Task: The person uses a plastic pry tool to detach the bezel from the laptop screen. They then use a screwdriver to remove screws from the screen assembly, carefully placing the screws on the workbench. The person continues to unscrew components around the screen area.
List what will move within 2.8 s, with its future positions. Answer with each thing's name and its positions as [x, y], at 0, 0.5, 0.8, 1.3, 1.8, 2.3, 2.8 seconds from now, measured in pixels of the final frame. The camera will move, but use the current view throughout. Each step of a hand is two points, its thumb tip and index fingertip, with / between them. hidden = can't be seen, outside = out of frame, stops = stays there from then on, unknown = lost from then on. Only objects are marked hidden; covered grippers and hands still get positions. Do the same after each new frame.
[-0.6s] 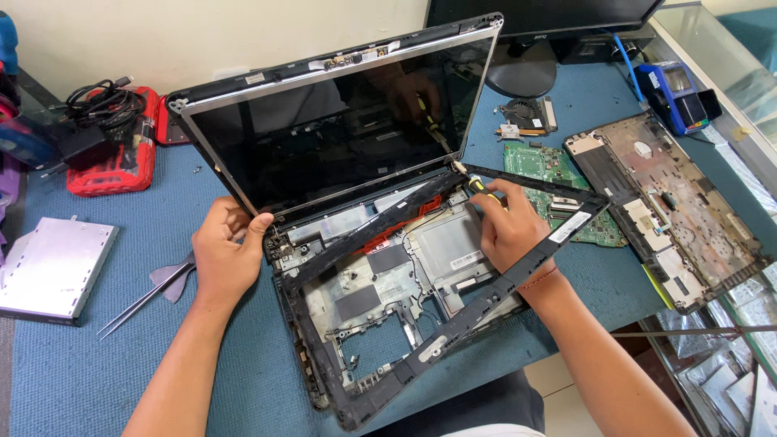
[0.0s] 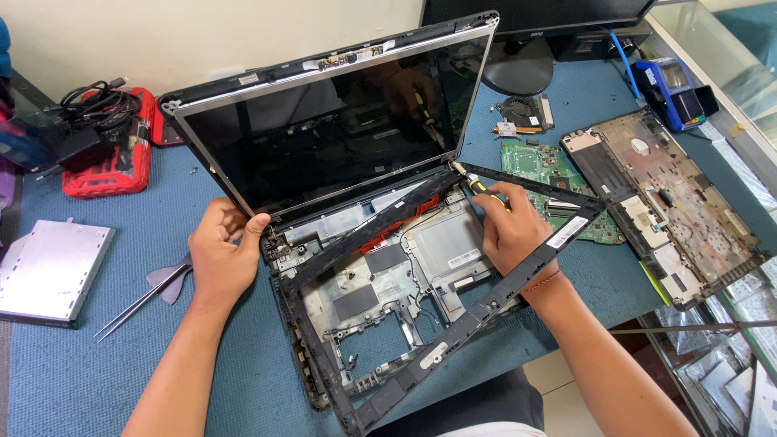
open disassembled laptop: [357, 206] [357, 206] [356, 205] [356, 205] [371, 204] stops
black plastic screen bezel: [488, 310] [501, 306] [498, 315] [456, 291] [454, 289] [462, 280] [454, 280]
left hand: [262, 214]/[249, 209] [263, 212]/[251, 208] [262, 213]/[250, 210] [262, 200]/[230, 165] [336, 39]/[322, 20] [499, 47]/[482, 15] [501, 51]/[484, 16]
right hand: [493, 211]/[476, 203] [495, 208]/[474, 199] [493, 209]/[474, 197] [472, 206]/[467, 195] [482, 208]/[478, 195] stops

